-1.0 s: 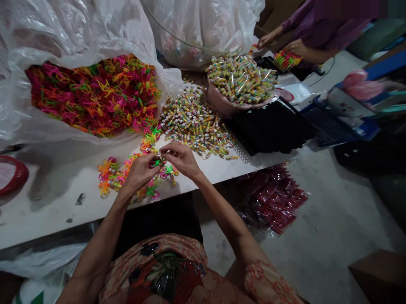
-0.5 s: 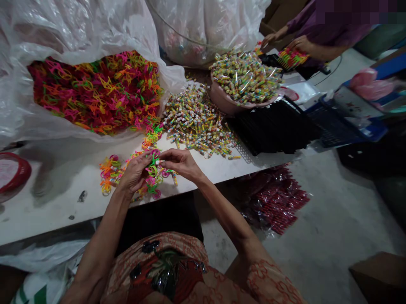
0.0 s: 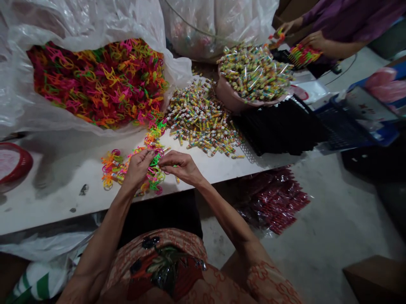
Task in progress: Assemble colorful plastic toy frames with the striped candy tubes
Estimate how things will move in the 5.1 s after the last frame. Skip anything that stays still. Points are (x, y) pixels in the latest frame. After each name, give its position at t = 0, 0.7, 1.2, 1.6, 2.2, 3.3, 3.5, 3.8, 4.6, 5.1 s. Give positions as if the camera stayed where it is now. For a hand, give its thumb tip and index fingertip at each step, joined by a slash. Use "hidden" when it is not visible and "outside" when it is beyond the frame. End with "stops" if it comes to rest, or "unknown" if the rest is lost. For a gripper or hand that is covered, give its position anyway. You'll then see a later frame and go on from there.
green plastic toy frame: (155, 160) (144, 158) hidden hidden hidden hidden hidden hidden hidden hidden
striped candy tube: hidden (131, 194) (131, 194) (131, 194) (131, 194) (131, 194) (131, 194) (139, 208) hidden hidden
handful of striped candy tubes: hidden hidden hidden hidden hidden (177, 140) (188, 147) (183, 166) (156, 203) (157, 207)
left hand: (159, 151)/(157, 156) (148, 152)/(144, 159) (141, 133)/(140, 135) (152, 137)/(150, 136) unknown
right hand: (158, 167)/(157, 167) (149, 163)/(144, 164) (175, 143)/(171, 140) (176, 134)/(173, 133) (176, 145)/(172, 137) (175, 141)/(175, 141) (184, 147)/(184, 148) (177, 168)/(182, 170) (151, 210)/(155, 208) (157, 216)/(157, 218)

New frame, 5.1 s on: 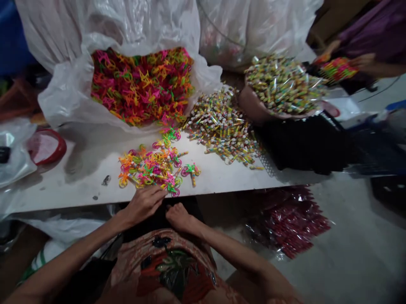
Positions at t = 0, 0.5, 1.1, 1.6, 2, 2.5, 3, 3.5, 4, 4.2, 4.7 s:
handful of striped candy tubes: (169, 207) (168, 207) (196, 143) (200, 147) (202, 150) (203, 152) (204, 154) (208, 156) (206, 142) (201, 139) (197, 150)
pink plastic toy frame: hidden hidden (168, 142) (171, 151) (177, 151) (179, 150) (181, 149) (195, 161) (195, 161) (195, 161) hidden
pink and green toy frames: hidden hidden hidden hidden hidden hidden hidden (179, 133) (181, 124) (182, 136) (185, 149)
right hand: (169, 216)/(168, 218) (172, 218)/(171, 217) (191, 147)/(189, 140) unknown

